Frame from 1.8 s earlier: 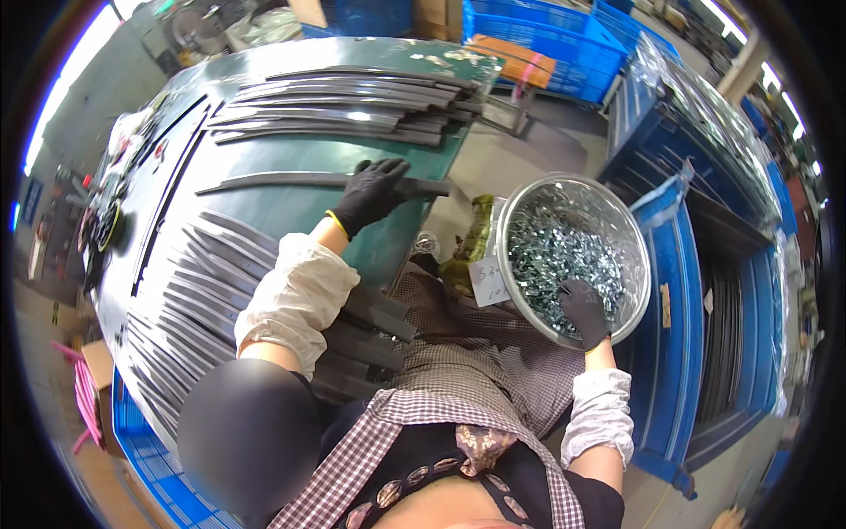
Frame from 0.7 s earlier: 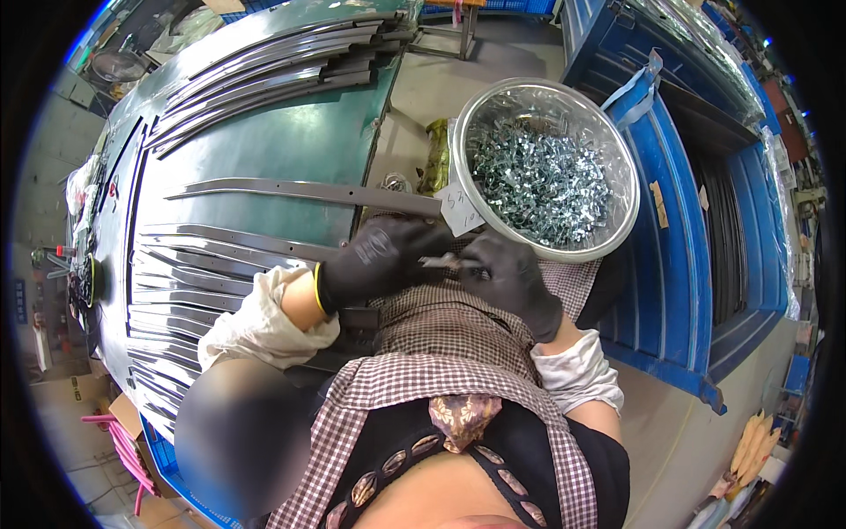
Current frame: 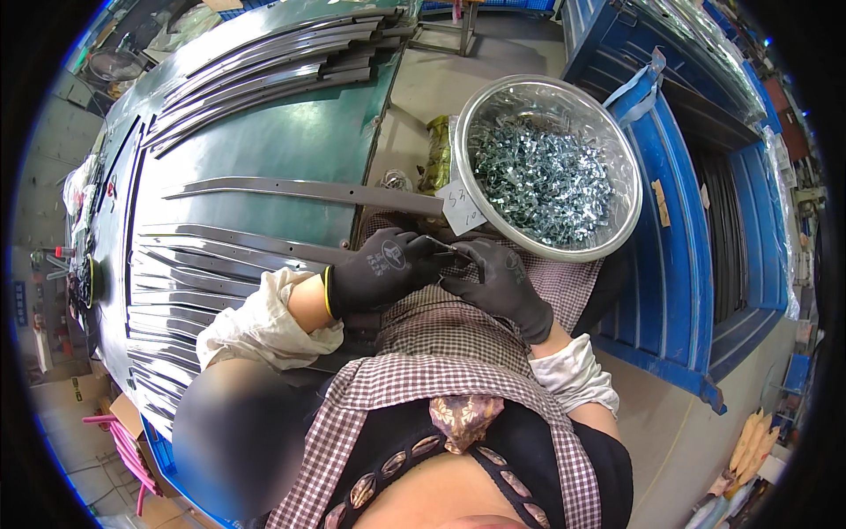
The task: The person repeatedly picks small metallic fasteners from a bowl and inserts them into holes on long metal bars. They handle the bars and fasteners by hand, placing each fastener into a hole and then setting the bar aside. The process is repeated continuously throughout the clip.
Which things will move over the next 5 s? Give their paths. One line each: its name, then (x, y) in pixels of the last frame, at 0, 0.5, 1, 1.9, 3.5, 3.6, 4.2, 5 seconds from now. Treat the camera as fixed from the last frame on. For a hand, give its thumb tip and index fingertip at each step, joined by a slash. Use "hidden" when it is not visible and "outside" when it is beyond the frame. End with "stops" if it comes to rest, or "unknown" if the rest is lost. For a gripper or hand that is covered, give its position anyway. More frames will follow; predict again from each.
long dark metal bar: (258, 95) (258, 95) (258, 95) (258, 95) (232, 99) (237, 100) (294, 169) (294, 169)
small metal fastener: hidden hidden hidden hidden hidden hidden (484, 247) (442, 260)
left hand: (426, 279)/(440, 267) (403, 232)/(411, 208) (407, 238)/(415, 213) (407, 237)/(412, 212) (315, 106)/(313, 91) (321, 111)/(321, 96) (428, 232)/(440, 203) (428, 247)/(449, 234)
right hand: (444, 284)/(450, 249) (458, 244)/(464, 221) (455, 236)/(455, 229) (466, 250)/(472, 247) (540, 174)/(547, 176) (544, 174)/(550, 178) (481, 249)/(495, 253) (452, 273)/(444, 243)

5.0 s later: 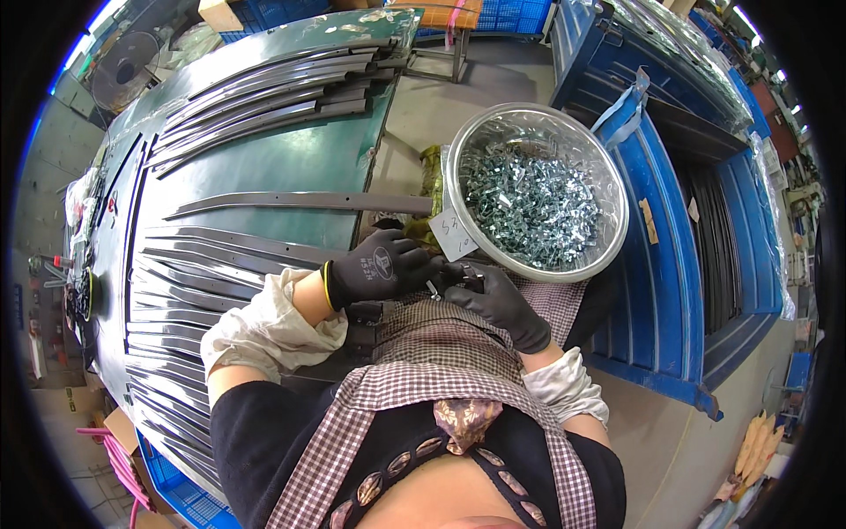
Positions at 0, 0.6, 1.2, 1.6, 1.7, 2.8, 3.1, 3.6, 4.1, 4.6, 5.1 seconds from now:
long dark metal bar: (293, 200) (298, 209) (297, 223) (296, 221) (296, 221) (301, 254) hidden hidden hidden hidden hidden
long dark metal bar: (256, 124) (256, 124) (256, 124) (256, 124) (256, 124) (256, 124) (255, 129) (266, 186) (277, 204) (286, 188) (295, 193)
small metal fastener: (435, 287) (456, 260) (440, 267) (444, 264) (444, 264) hidden hidden hidden hidden hidden hidden
small metal fastener: hidden hidden hidden hidden hidden hidden hidden hidden hidden (515, 213) (429, 273)
left hand: (422, 274)/(441, 262) (393, 249)/(404, 218) (392, 268)/(404, 242) (394, 258)/(404, 233) (395, 258)/(404, 235) (317, 133)/(317, 115) (311, 130)/(299, 109) (409, 209)/(413, 184) (411, 223)/(434, 201) (397, 222)/(406, 188) (413, 299)/(433, 278)
right hand: (445, 299)/(437, 271) (451, 266)/(461, 240) (440, 268)/(441, 259) (455, 275)/(455, 267) (453, 272)/(455, 265) (504, 200)/(508, 190) (509, 195)/(516, 192) (537, 193)/(545, 204) (548, 191)/(550, 202) (505, 214)/(501, 230) (427, 298)/(423, 262)

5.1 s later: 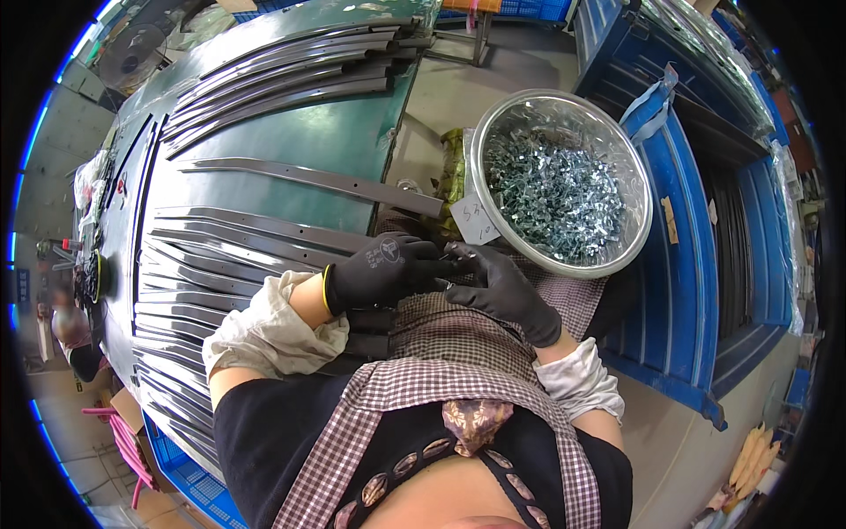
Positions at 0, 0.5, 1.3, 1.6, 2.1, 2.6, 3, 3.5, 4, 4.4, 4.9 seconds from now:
long dark metal bar: (311, 176) (311, 176) (316, 191) (322, 188) (321, 186) (289, 204) (258, 216) hidden hidden hidden hidden
long dark metal bar: (271, 104) (271, 104) (271, 104) (271, 104) (271, 104) (271, 104) (271, 104) (276, 103) (316, 159) (324, 179) (324, 179)
small metal fastener: (449, 264) (449, 252) (462, 247) (461, 242) (461, 243) hidden hidden hidden hidden hidden hidden
small metal fastener: hidden hidden hidden hidden hidden hidden hidden hidden (584, 192) (472, 259) (455, 258)
left hand: (432, 290)/(454, 271) (418, 240)/(435, 211) (415, 249)/(428, 221) (417, 244)/(432, 215) (419, 236)/(434, 207) (412, 238)/(436, 205) (360, 270)/(376, 247) (357, 104)/(351, 89) (401, 190)/(401, 164) (440, 279)/(462, 251) (427, 251)/(445, 217)
right hand: (447, 291)/(443, 253) (454, 274)/(454, 239) (453, 258)/(452, 229) (463, 246)/(461, 233) (472, 253)/(473, 244) (532, 216)/(542, 213) (543, 208)/(553, 203) (545, 220)/(547, 215) (566, 189)/(570, 192) (461, 272)/(465, 261) (457, 279)/(456, 246)

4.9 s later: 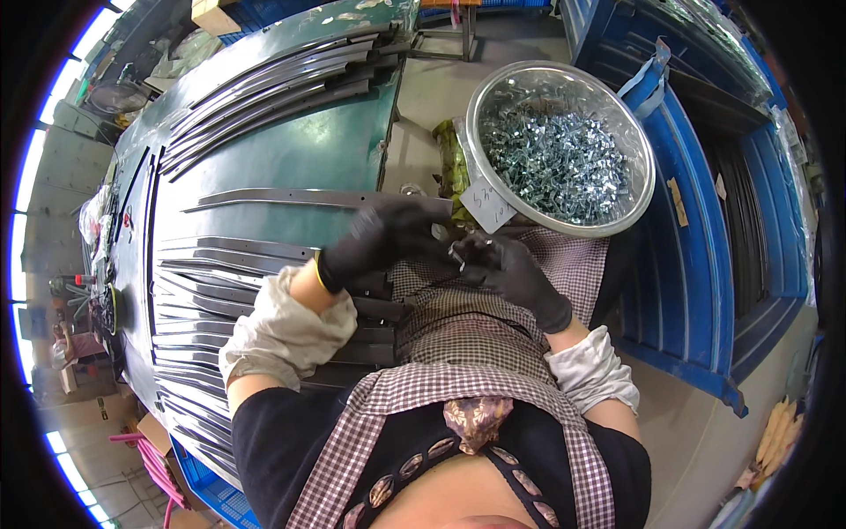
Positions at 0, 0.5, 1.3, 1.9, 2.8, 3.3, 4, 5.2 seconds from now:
long dark metal bar: (317, 197) (327, 208) (320, 206) (300, 238) hidden hidden hidden hidden
long dark metal bar: (264, 116) (264, 116) (264, 116) (264, 116) (264, 115) (277, 159) (323, 199) (328, 202)
small metal fastener: (457, 254) (455, 240) (458, 234) (441, 256) hidden hidden hidden hidden
small metal fastener: hidden hidden hidden hidden (554, 180) (565, 167) (463, 268) (470, 225)
left hand: (427, 250)/(442, 214) (420, 241)/(432, 211) (418, 237)/(429, 207) (413, 262)/(432, 231) (319, 107)/(308, 81) (375, 155)/(367, 136) (454, 281)/(462, 261) (426, 237)/(437, 205)
right hand: (461, 275)/(458, 242) (467, 245)/(462, 220) (470, 242)/(472, 240) (542, 201)/(548, 198) (562, 189)/(568, 185) (565, 173)/(569, 176) (474, 281)/(468, 256) (473, 228)/(468, 207)

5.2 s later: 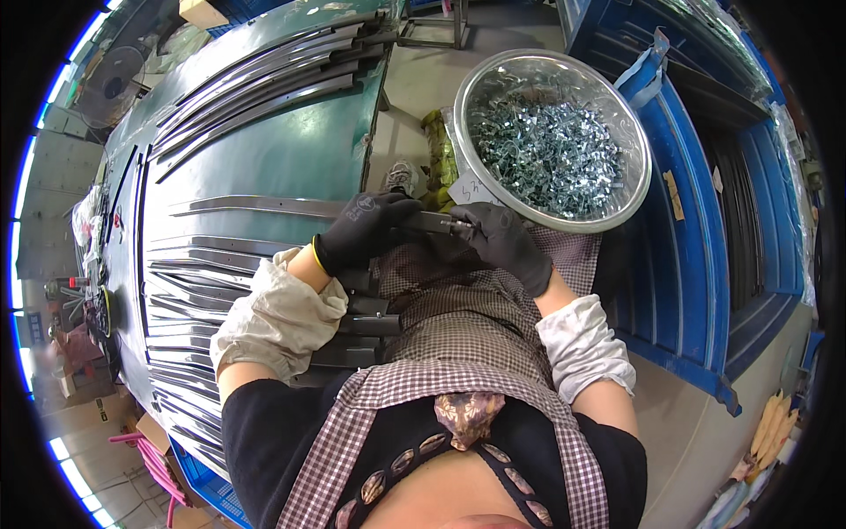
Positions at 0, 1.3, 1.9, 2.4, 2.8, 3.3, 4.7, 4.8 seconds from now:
long dark metal bar: (311, 208) (292, 230) hidden hidden hidden hidden hidden hidden
long dark metal bar: (249, 115) (249, 115) (242, 116) (271, 136) (293, 200) (293, 203) (308, 207) (309, 207)
small metal fastener: (457, 226) (445, 247) hidden hidden hidden hidden hidden hidden
small metal fastener: hidden hidden hidden hidden (569, 163) (460, 260) (462, 210) (464, 212)
left hand: (412, 239)/(423, 206) (413, 250)/(432, 218) (341, 97)/(338, 83) (364, 148)/(363, 133) (411, 210)/(416, 178) (445, 281)/(446, 263) (413, 233)/(420, 204) (413, 232)/(421, 203)
right hand: (460, 229)/(455, 208) (540, 189)/(550, 173) (549, 187)/(551, 179) (548, 192)/(552, 187) (551, 180)/(552, 184) (453, 282)/(449, 254) (471, 226)/(467, 214) (476, 227)/(472, 217)

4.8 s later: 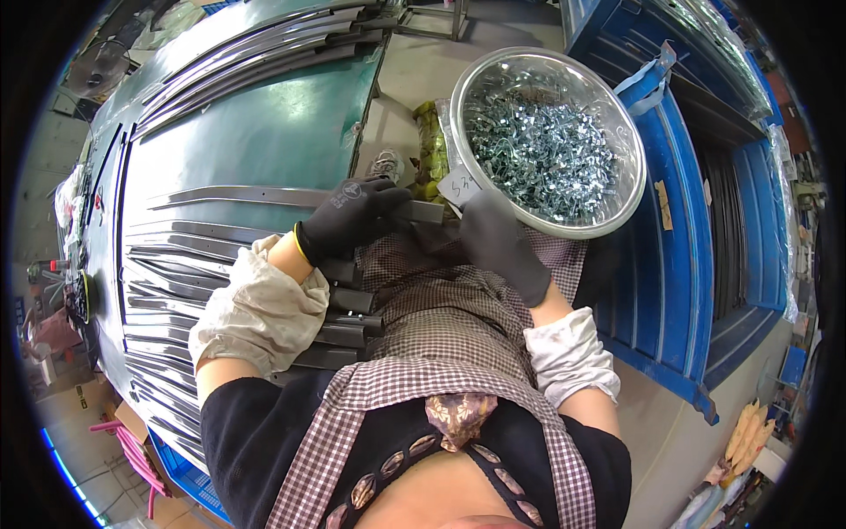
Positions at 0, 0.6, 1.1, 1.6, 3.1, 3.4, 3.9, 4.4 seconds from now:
long dark metal bar: (293, 197) (289, 197) (285, 200) (228, 236) hidden hidden hidden hidden
long dark metal bar: hidden hidden hidden (217, 80) (275, 172) (285, 195) stops
small metal fastener: (453, 209) (447, 229) hidden hidden hidden hidden hidden hidden
small metal fastener: hidden hidden hidden hidden (555, 204) (455, 264) (442, 285) (443, 233)
left hand: (400, 228)/(410, 198) (398, 229)/(410, 203) (396, 224)/(410, 197) (326, 320)/(351, 282) (389, 180)/(394, 155) (415, 269)/(427, 232) (415, 307)/(434, 291) (389, 230)/(402, 191)
right hand: (465, 226)/(461, 214) (457, 240)/(452, 226) (512, 220)/(514, 206) (522, 181)/(534, 154) (535, 202)/(530, 180) (448, 273)/(441, 236) (440, 317)/(428, 275) (447, 255)/(452, 224)

